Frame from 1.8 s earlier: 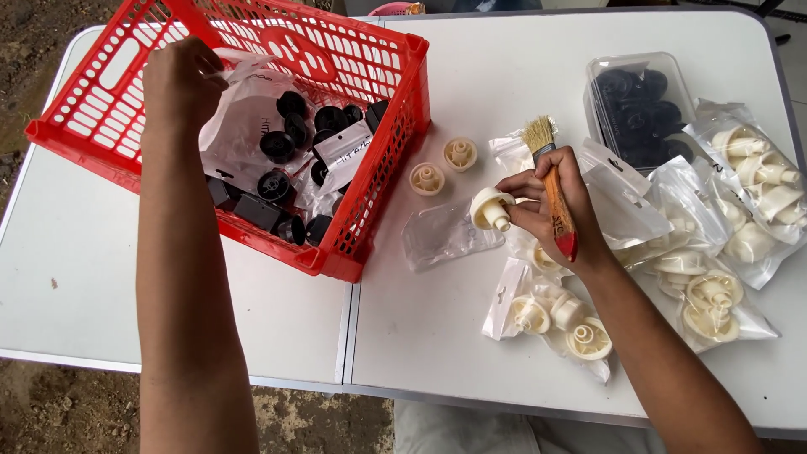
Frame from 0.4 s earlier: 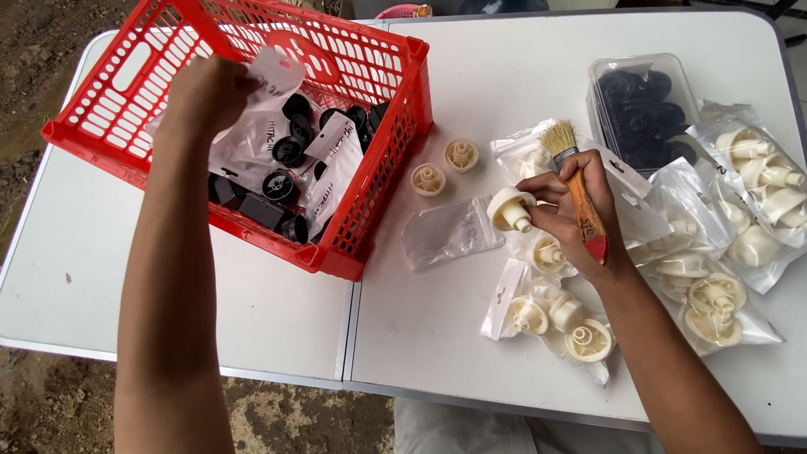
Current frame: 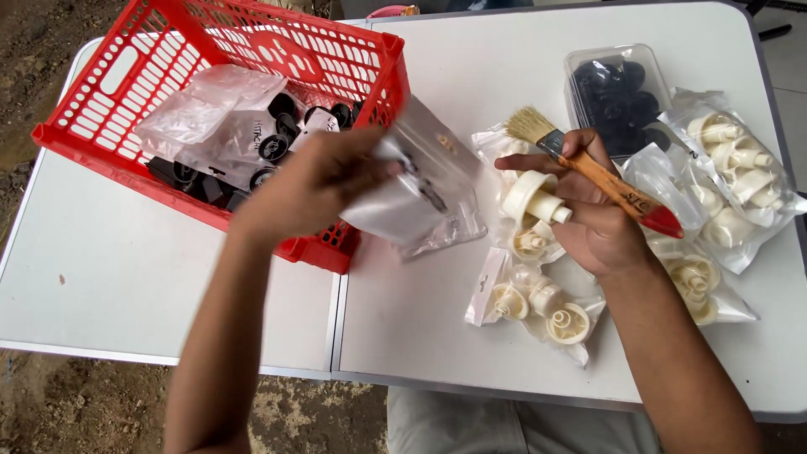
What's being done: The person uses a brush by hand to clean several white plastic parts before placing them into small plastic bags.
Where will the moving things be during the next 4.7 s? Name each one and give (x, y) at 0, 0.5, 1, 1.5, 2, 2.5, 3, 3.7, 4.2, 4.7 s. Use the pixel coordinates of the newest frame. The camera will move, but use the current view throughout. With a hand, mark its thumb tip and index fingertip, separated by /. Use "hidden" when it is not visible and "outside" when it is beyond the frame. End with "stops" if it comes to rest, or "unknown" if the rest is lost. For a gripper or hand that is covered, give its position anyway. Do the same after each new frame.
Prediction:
wooden paintbrush with red tip: (593, 170) (608, 191) (537, 202) (558, 181) (530, 190) (529, 185) (510, 185) (507, 168) (466, 212) (528, 181)
white plastic knob with stem: (532, 199) (550, 190) (508, 239) hidden hidden hidden hidden hidden (446, 234) (482, 199)
small zip bag with white header: (411, 174) (472, 174) (460, 169) (471, 172) (491, 181) (487, 176) (477, 182) (426, 188) (399, 182) (456, 204)
left hand: (395, 170)/(396, 181) (472, 205)/(490, 200) (463, 202)/(482, 192) (471, 209)/(491, 196) (478, 189)/(476, 202) (472, 194)/(474, 208) (472, 210)/(460, 224) (454, 219)/(399, 139) (436, 199)/(361, 139) (489, 235)/(450, 161)
right hand: (549, 197)/(568, 158) (554, 204)/(581, 171) (528, 242)/(531, 200) (516, 188)/(547, 169) (483, 206)/(522, 179) (481, 206)/(517, 175) (474, 209)/(501, 185) (465, 174)/(501, 156) (449, 260)/(459, 218) (487, 210)/(524, 167)

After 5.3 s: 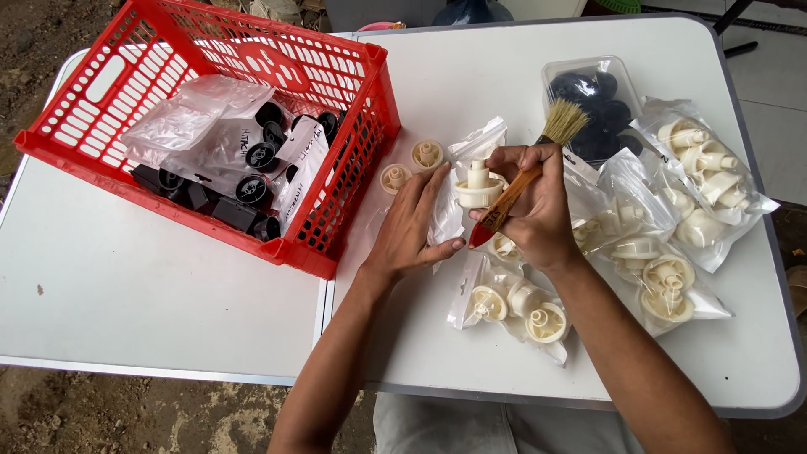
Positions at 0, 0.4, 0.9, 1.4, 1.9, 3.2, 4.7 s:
wooden paintbrush with red tip: (525, 175) (512, 197) (532, 184) (508, 214) (494, 223) (521, 196) (516, 196)
white plastic knob with stem: (479, 188) (466, 205) (485, 193) (471, 232) (464, 252) (484, 218) (471, 196)
small zip bag with white header: (445, 212) (441, 240) (441, 224) (429, 240) (419, 250) (455, 195) (458, 182)
left hand: (467, 244)/(447, 161) (443, 213)/(474, 202) (445, 229)/(459, 183) (441, 244)/(466, 193) (428, 219)/(457, 225) (479, 241)/(456, 202) (448, 225)/(439, 228)
right hand: (470, 216)/(525, 171) (459, 243)/(505, 198) (493, 217)/(536, 174) (482, 244)/(508, 204) (468, 254)/(493, 210) (499, 198)/(518, 182) (460, 214)/(515, 194)

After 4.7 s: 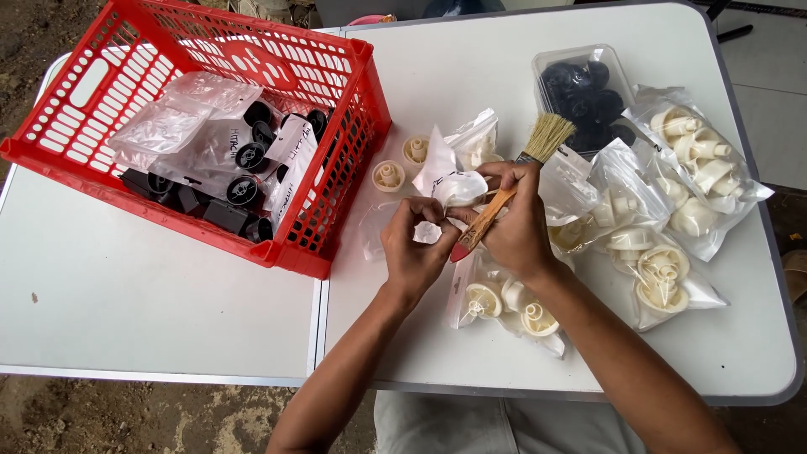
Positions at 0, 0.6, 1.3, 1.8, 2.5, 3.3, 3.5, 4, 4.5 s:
wooden paintbrush with red tip: (508, 189) (505, 169) (503, 174) (493, 182) (488, 178) (489, 175) (490, 175) (493, 181) (502, 171)
white plastic knob with stem: (463, 190) (443, 206) (442, 203) (431, 210) (436, 214) stops
small zip bag with white header: (449, 177) (443, 207) (438, 189) (424, 197) (431, 199) (432, 203) (439, 208) (443, 207) (432, 207)
left hand: (441, 220)/(431, 223) (458, 227)/(445, 181) (440, 192)/(434, 197) (417, 180)/(419, 184) (426, 183)/(427, 184) (429, 188)/(426, 182) (433, 192)/(425, 182) (430, 192)/(417, 175) (417, 191)/(399, 174)
right hand: (452, 208)/(507, 187) (479, 181)/(517, 147) (458, 192)/(505, 157) (455, 201)/(495, 170) (467, 204)/(497, 168) (447, 195)/(492, 162) (449, 192)/(496, 162) (455, 189)/(496, 164) (466, 185)/(506, 160)

